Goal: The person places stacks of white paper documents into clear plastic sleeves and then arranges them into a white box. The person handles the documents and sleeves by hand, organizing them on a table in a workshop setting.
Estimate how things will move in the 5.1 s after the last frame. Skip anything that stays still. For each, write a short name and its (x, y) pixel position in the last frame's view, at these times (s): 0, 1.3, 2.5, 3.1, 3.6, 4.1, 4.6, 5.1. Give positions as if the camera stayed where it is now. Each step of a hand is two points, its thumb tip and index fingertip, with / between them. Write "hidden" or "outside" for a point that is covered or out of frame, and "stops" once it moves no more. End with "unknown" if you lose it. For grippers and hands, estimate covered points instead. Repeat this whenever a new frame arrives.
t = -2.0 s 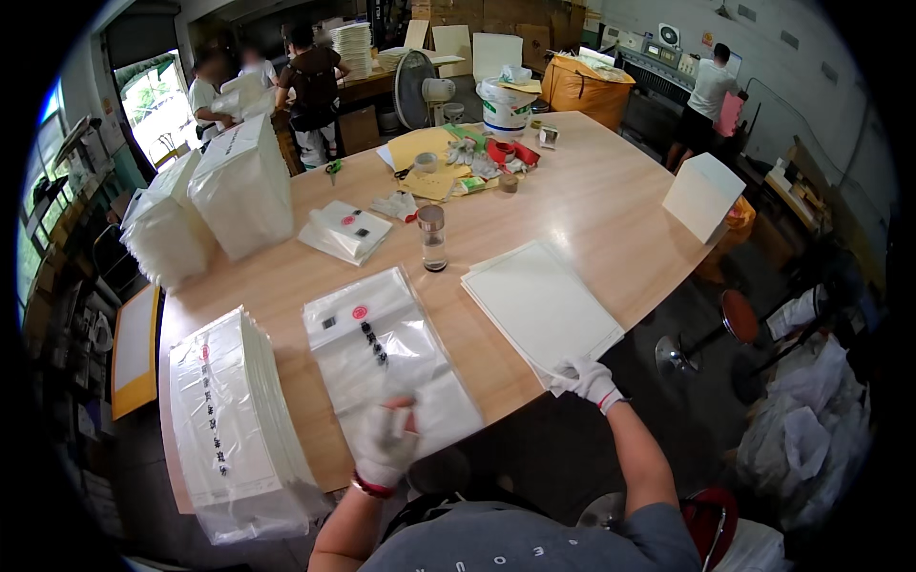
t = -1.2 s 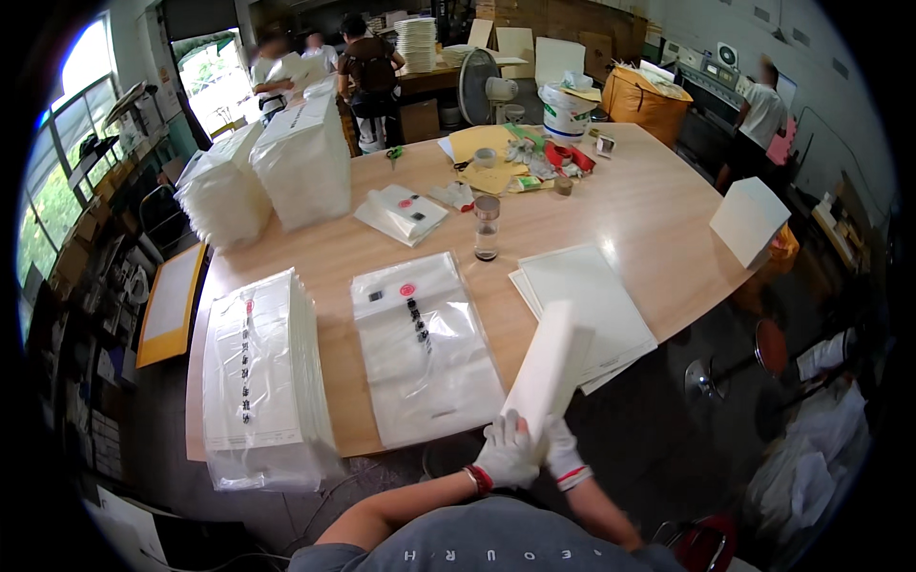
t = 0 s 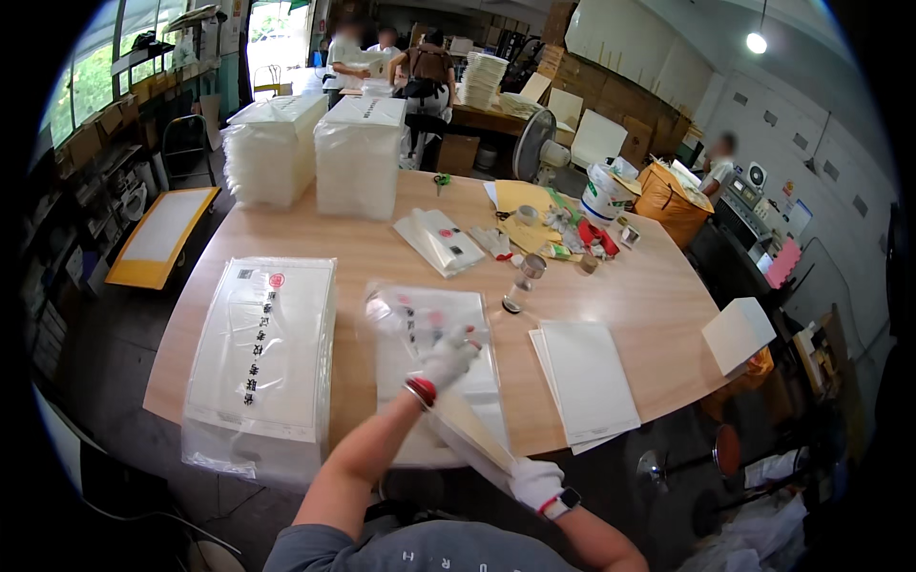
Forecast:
batch of white paper sheets: (469, 433) (443, 426) (462, 430) (262, 341) stops
clear printed plastic sleeve: (426, 350) (444, 369) (461, 437) (257, 354) (263, 348) stops
clear printed plastic sleeve: hidden (391, 340) (391, 340) (391, 340) (443, 379) (441, 371) (451, 380) (448, 376)
left hand: (482, 359)/(483, 348) (454, 424)/(468, 409) (414, 504)/(419, 501) (189, 415)/(190, 416) (424, 477)/(423, 469) (440, 432)/(435, 434) (473, 361)/(473, 351) (455, 392)/(456, 367)
right hand: (509, 474)/(515, 467) (487, 401)/(509, 390) (525, 492)/(516, 489) (317, 459)/(305, 458) (460, 489)/(453, 489) (450, 444)/(445, 442) (452, 401)/(454, 395) (558, 440)/(574, 422)

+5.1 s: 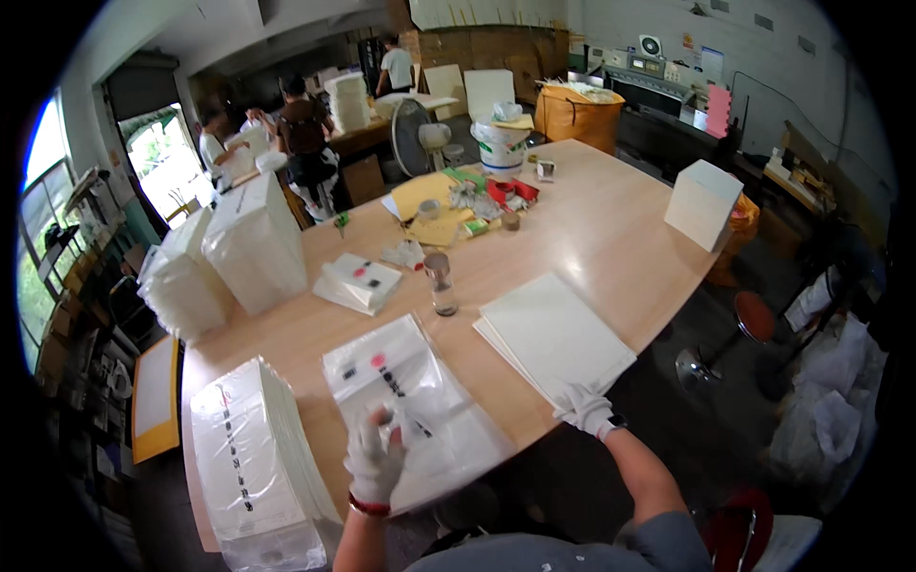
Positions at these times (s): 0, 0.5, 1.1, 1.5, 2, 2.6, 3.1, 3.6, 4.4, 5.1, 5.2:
batch of white paper sheets: (558, 336) (545, 413) (526, 426) (487, 444) (441, 450) (428, 479) (427, 474) (425, 445) (228, 450) (237, 454) (237, 454)
clear printed plastic sleeve: (412, 410) (412, 410) (412, 410) (404, 413) (421, 401) (415, 448) (413, 438) (432, 452) (232, 463) stops
clear printed plastic sleeve: hidden hidden hidden hidden hidden (345, 368) (345, 368) (345, 368) (345, 368) (382, 419) (389, 417)
left hand: (399, 432)/(383, 412) (519, 448)/(524, 456) (486, 472)/(473, 440) (409, 381)/(415, 373) (442, 442)/(441, 433) (401, 509)/(395, 512) (381, 506)/(377, 509) (412, 533)/(405, 537) (217, 541)/(208, 533) (448, 471)/(441, 461) (444, 461)/(439, 456)
right hand: (558, 413)/(565, 387) (559, 435)/(556, 431) (537, 451)/(544, 451) (527, 482)/(534, 475) (475, 407)/(486, 383) (514, 492)/(514, 460) (473, 453)/(450, 425) (521, 490)/(510, 462) (325, 538)/(323, 542) (502, 514)/(499, 513) (500, 513)/(496, 510)

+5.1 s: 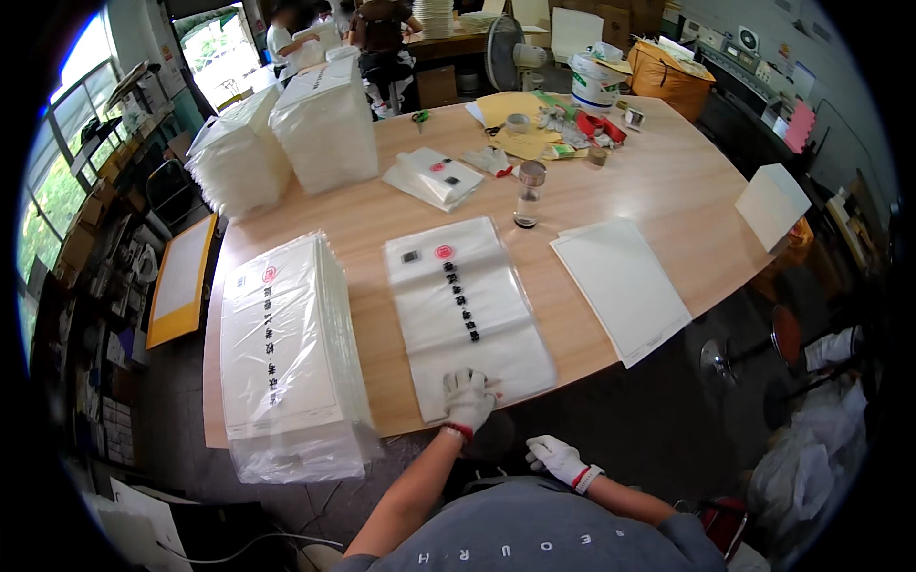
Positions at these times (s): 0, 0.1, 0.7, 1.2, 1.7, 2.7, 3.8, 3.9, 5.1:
batch of white paper sheets: (623, 287) (623, 287) (623, 287) (623, 287) (625, 282) (591, 365) (489, 393) (486, 389) (468, 367)
clear printed plastic sleeve: (467, 315) (464, 316) (463, 314) (466, 313) (471, 314) (471, 314) (470, 325) (470, 335) (471, 378)
left hand: (490, 389)/(486, 377) (486, 377)/(482, 372) (422, 315)/(425, 317) (475, 303)/(463, 284) (542, 404)/(546, 391) (513, 367)/(510, 325) (430, 380)/(424, 377) (436, 416)/(429, 411) (420, 480)/(425, 482)
right hand: (531, 444)/(526, 444) (530, 443)/(525, 439) (509, 368)/(521, 360) (499, 377)/(490, 367) (617, 357)/(628, 327) (580, 396)/(583, 386) (535, 363)/(543, 331) (546, 397)/(552, 361) (560, 467)/(551, 449)

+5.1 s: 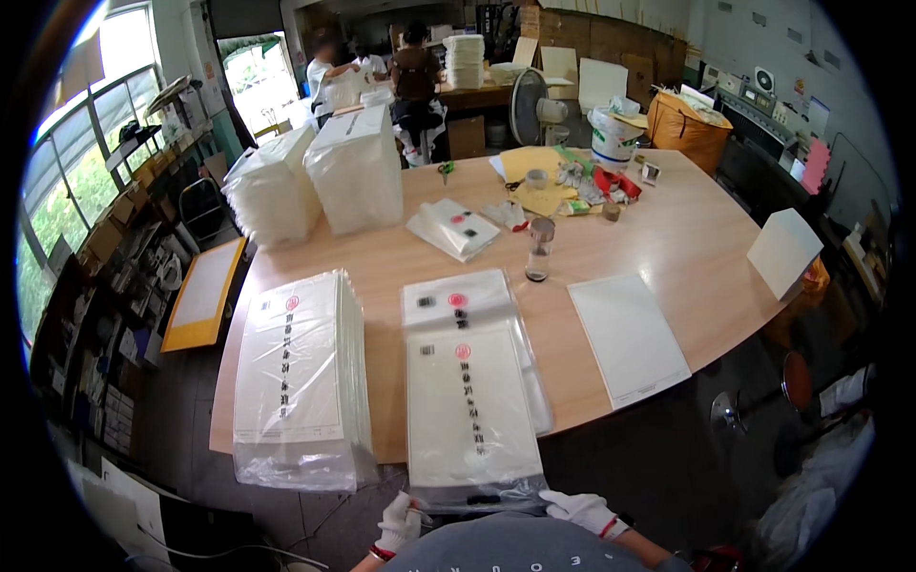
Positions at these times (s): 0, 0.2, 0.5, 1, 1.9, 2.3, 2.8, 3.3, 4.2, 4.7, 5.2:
batch of white paper sheets: (469, 408) (468, 412) (336, 344) (288, 363) stops
clear printed plastic sleeve: (471, 418) (469, 422) (337, 362) (287, 374) stops
batch of white paper sheets: (628, 337) (628, 337) (628, 337) (628, 337) (628, 337) (628, 337) (628, 336) (594, 405) (528, 406) (500, 416) (495, 431)
clear printed plastic sleeve: (461, 303) (461, 303) (461, 303) (461, 303) (467, 358) (467, 353) (478, 359) (478, 359) (500, 373) (486, 358) (494, 414)
left hand: (412, 507)/(416, 509) (439, 494)/(439, 492) (263, 479)/(281, 466) (372, 498)/(378, 502) (443, 349)/(449, 352) (487, 345)/(486, 327) (479, 387)/(473, 364) (551, 441)/(550, 443) (537, 411)/(544, 388) (450, 379)/(446, 377) (448, 484)/(444, 484)
right hand: (550, 510)/(544, 492) (537, 462)/(529, 458) (411, 451)/(407, 440) (432, 480)/(428, 478) (519, 408)/(532, 400) (475, 390)/(474, 382) (616, 417)/(620, 405) (605, 436)/(605, 430) (541, 440)/(550, 428) (538, 374)/(545, 352) (552, 468)/(566, 432)

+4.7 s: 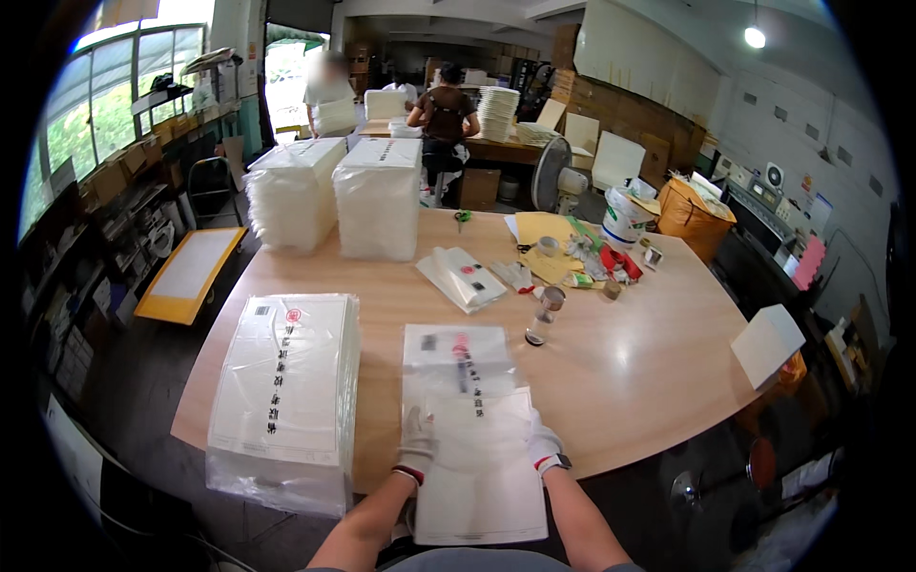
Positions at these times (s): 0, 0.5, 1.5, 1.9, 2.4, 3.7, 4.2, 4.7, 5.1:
batch of white paper sheets: (479, 465) (478, 479) (284, 351) (283, 371) (286, 371) hidden hidden hidden hidden
clear printed plastic sleeve: (475, 408) (478, 462) (282, 371) (280, 384) (282, 382) hidden hidden hidden hidden
left hand: (438, 422)/(434, 418) (423, 522)/(418, 521) (218, 458)/(224, 459) (173, 394)/(181, 387) (244, 351)/(233, 345) (658, 525)/(652, 521) (712, 451)/(697, 453) (735, 438)/(722, 443) (731, 444)/(717, 451)
right hand: (523, 431)/(533, 411) (526, 520)/(544, 489) (364, 479)/(353, 473) (362, 459)/(355, 450) (334, 387)/(336, 384) (668, 526)/(654, 529) (735, 523)/(728, 521) (753, 487)/(747, 489) (768, 437)/(763, 441)

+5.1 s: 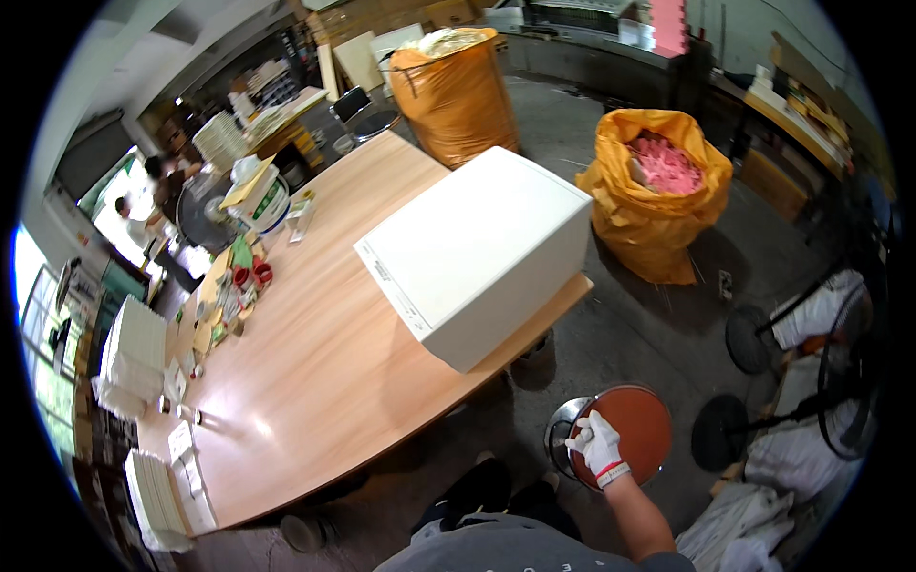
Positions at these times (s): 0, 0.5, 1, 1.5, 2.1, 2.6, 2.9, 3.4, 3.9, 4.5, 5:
top sheets of tall white paper stack: (472, 233) (472, 233) (472, 233) (472, 233) (472, 233) (474, 218) stops
left hand: (396, 496)/(390, 498) (379, 516)/(374, 524) (370, 477)/(366, 485) (447, 402)/(446, 395) (502, 295)/(506, 278) (525, 238)/(517, 235) (525, 234)/(515, 236) (533, 242)/(513, 230) (532, 245)/(529, 206) (534, 239)/(535, 209) (532, 243)/(536, 209)
right hand: (595, 411)/(583, 423) (571, 385)/(565, 396) (625, 250)/(620, 261) (587, 245)/(577, 249) (592, 178)/(580, 180) (561, 183)/(567, 178) (547, 169)/(544, 157) (559, 171)/(555, 156) (561, 167)/(559, 150) (556, 171)/(552, 153) (561, 164)/(556, 156)

